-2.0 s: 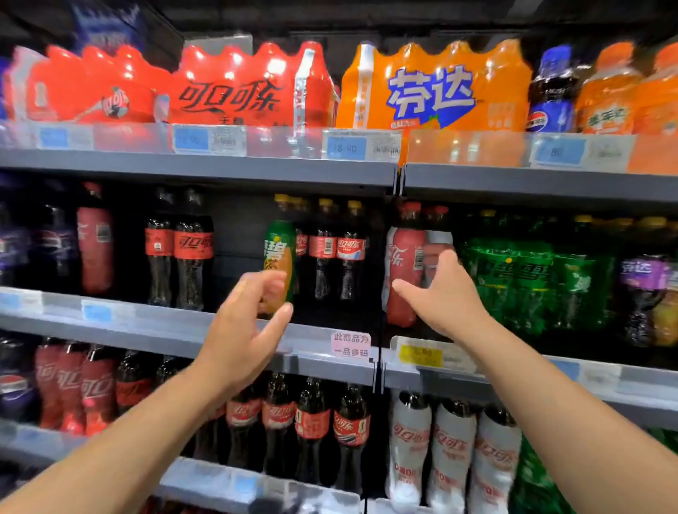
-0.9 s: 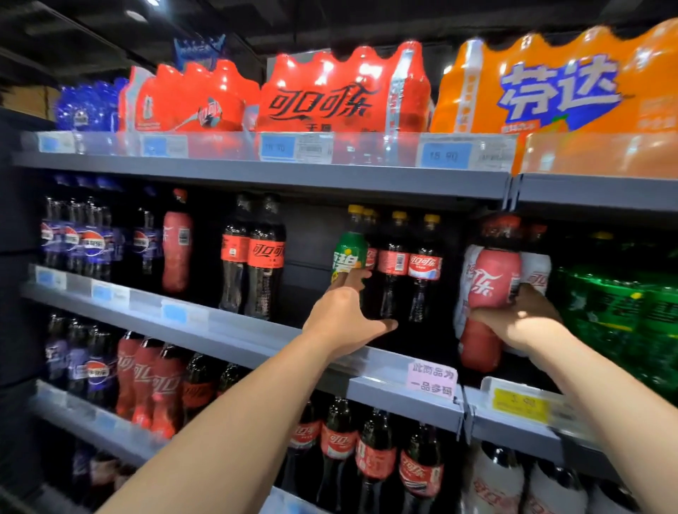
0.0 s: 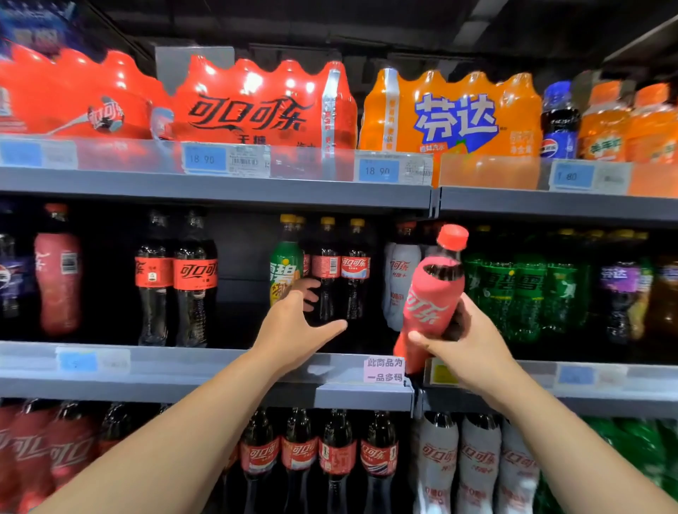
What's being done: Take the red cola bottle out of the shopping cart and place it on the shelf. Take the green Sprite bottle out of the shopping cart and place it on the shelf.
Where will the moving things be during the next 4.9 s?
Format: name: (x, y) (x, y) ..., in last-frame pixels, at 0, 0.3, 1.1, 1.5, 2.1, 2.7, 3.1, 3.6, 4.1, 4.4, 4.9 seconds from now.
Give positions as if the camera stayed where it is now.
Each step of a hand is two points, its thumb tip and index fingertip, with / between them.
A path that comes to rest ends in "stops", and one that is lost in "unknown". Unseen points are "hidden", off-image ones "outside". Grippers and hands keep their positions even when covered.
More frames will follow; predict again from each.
pink-red cola bottle: (432, 300) (412, 279) (72, 254) (54, 270) (82, 275) (82, 274) (73, 275) (67, 277) stops
pink-red cola bottle: (57, 272) (57, 272) (57, 272) (57, 272) (63, 273) (31, 273) (19, 273) stops
left hand: (344, 320)/(317, 291) (312, 314)/(300, 280) (3, 310)/outside (44, 303)/(25, 286) (57, 297)/(42, 272) (17, 304)/(5, 285) (14, 307)/outside outside (188, 367)/(204, 325) (266, 314)/(259, 286) (280, 324)/(259, 284)
right hand: (412, 340)/(422, 304) (384, 319)/(399, 282) (31, 304)/(62, 261) (37, 305)/(58, 289) (58, 299)/(99, 274) (54, 318)/(96, 290) (60, 310)/(97, 302) (81, 327)/(81, 303) (256, 301)/(281, 277) (271, 277)/(308, 247) (268, 277)/(283, 257)

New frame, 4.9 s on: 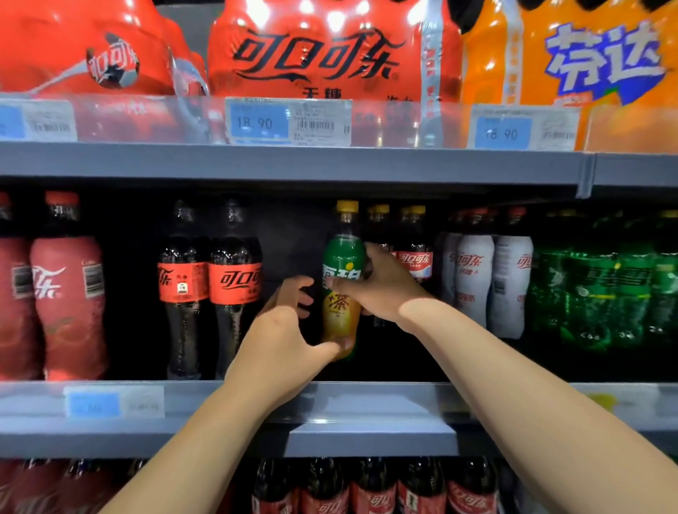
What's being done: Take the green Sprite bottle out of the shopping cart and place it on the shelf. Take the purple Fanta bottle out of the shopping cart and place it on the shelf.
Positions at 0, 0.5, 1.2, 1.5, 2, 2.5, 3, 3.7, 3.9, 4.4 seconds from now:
green and yellow Sprite bottle: (342, 281) (392, 303) outside outside outside outside outside outside outside outside
left hand: (348, 343)/(313, 291) (365, 359)/(326, 300) (620, 364)/(586, 299) outside outside/(651, 317) outside outside outside outside outside
right hand: (325, 282)/(339, 256) (376, 320)/(394, 280) outside outside outside outside outside outside outside outside

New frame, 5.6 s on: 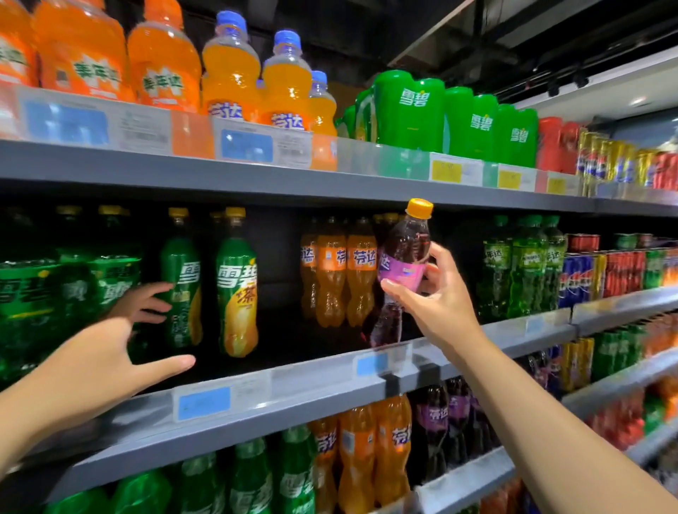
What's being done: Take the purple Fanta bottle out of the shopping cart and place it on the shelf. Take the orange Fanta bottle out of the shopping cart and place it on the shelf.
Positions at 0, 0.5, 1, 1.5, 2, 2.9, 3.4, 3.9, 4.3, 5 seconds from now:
purple Fanta bottle with yellow cap: (402, 273) (419, 270) (403, 267) (407, 267) (403, 268) (399, 266) (405, 266) (405, 266) hidden hidden
left hand: (173, 367)/(155, 293) (224, 350)/(200, 293) (321, 316)/(322, 283) (322, 316)/(317, 275) (324, 316)/(318, 277) (322, 315)/(316, 279) (322, 314)/(317, 285) outside/(102, 434) unknown
right hand: (384, 285)/(411, 244) (410, 277)/(420, 247) (397, 270)/(402, 257) (397, 289)/(408, 270) (398, 294)/(404, 271) (394, 297)/(411, 267) (415, 281)/(430, 266) (293, 467)/(278, 411) unknown

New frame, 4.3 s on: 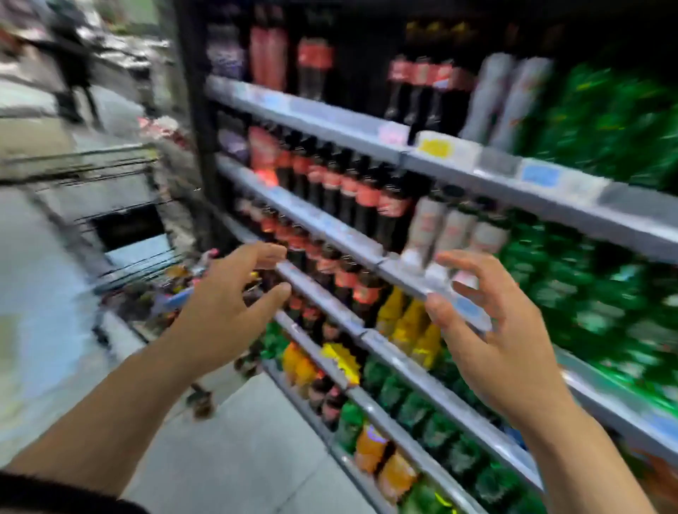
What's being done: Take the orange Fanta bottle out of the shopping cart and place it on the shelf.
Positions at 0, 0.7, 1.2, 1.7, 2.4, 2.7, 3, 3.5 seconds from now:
orange Fanta bottle with black cap: hidden (216, 266) (216, 266) (216, 266) (215, 266) (213, 258) (213, 237) (197, 190)
orange Fanta bottle with black cap: hidden (177, 269) (177, 269) (177, 269) (176, 267) (179, 254) (182, 236) (173, 195)
left hand: (285, 288)/(287, 258) (99, 261)/(94, 240) (124, 232)/(123, 219) (163, 249)/(171, 239) (177, 272)/(192, 265) (178, 260)/(190, 247) (185, 242)/(188, 230) (176, 197)/(188, 197)
right hand: (430, 296)/(431, 264) (210, 235)/(203, 221) (168, 231)/(171, 221) (182, 246)/(190, 243) (221, 261)/(223, 266) (217, 254)/(222, 255) (219, 231)/(228, 227) (209, 175)/(217, 175)

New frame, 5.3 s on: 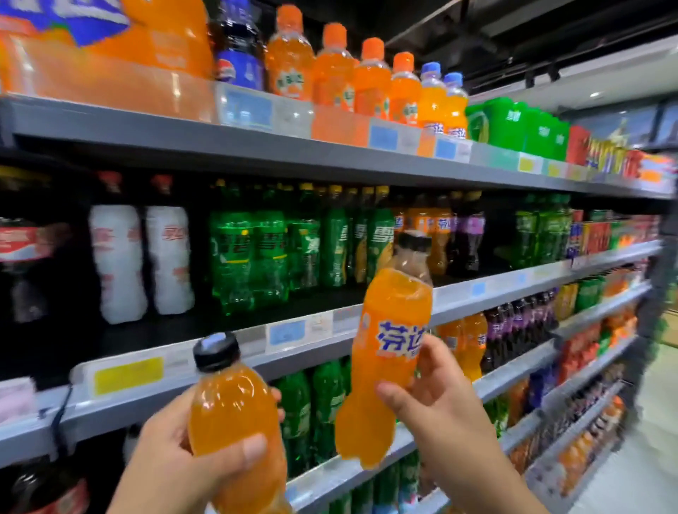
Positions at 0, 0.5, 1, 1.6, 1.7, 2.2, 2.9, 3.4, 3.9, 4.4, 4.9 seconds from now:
orange Fanta bottle with black cap: (388, 348) (510, 239) (491, 228) (450, 238) (449, 239) (447, 238) (447, 239) (441, 240) stops
orange Fanta bottle with black cap: (239, 440) (413, 312) (458, 264) (481, 253) (487, 248) (481, 222) (437, 241) (419, 241) stops
left hand: (280, 464)/(268, 370) (448, 292)/(397, 269) (488, 251)/(461, 235) (511, 239)/(485, 227) (518, 234)/(491, 222) (515, 210)/(490, 200) (459, 212)/(449, 221) (446, 242)/(416, 226) (436, 252)/(424, 238) (450, 260)/(411, 236) (448, 263)/(440, 243)
right hand: (382, 385)/(393, 333) (505, 258)/(506, 238) (486, 249)/(497, 227) (458, 243)/(456, 233) (457, 243)/(455, 232) (462, 245)/(465, 237) (462, 243)/(465, 242) (454, 250)/(457, 255) (454, 254)/(453, 257) stops

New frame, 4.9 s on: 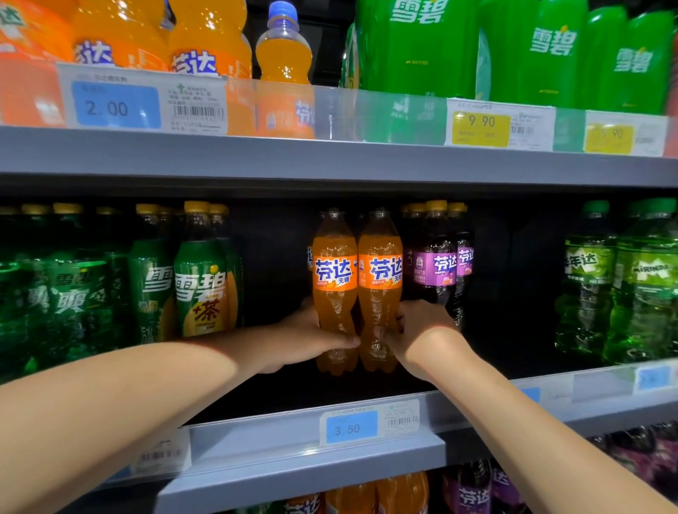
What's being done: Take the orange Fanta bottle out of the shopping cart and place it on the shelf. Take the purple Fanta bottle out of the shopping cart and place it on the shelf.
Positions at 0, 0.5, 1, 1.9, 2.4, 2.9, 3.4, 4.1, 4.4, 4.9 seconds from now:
orange Fanta bottle with black cap: (380, 288) (366, 280) (366, 280) hidden hidden hidden hidden hidden hidden hidden
left hand: (366, 341)/(355, 300) (319, 340)/(306, 303) outside unknown
right hand: (374, 323)/(388, 324) (364, 329)/(366, 311) outside unknown

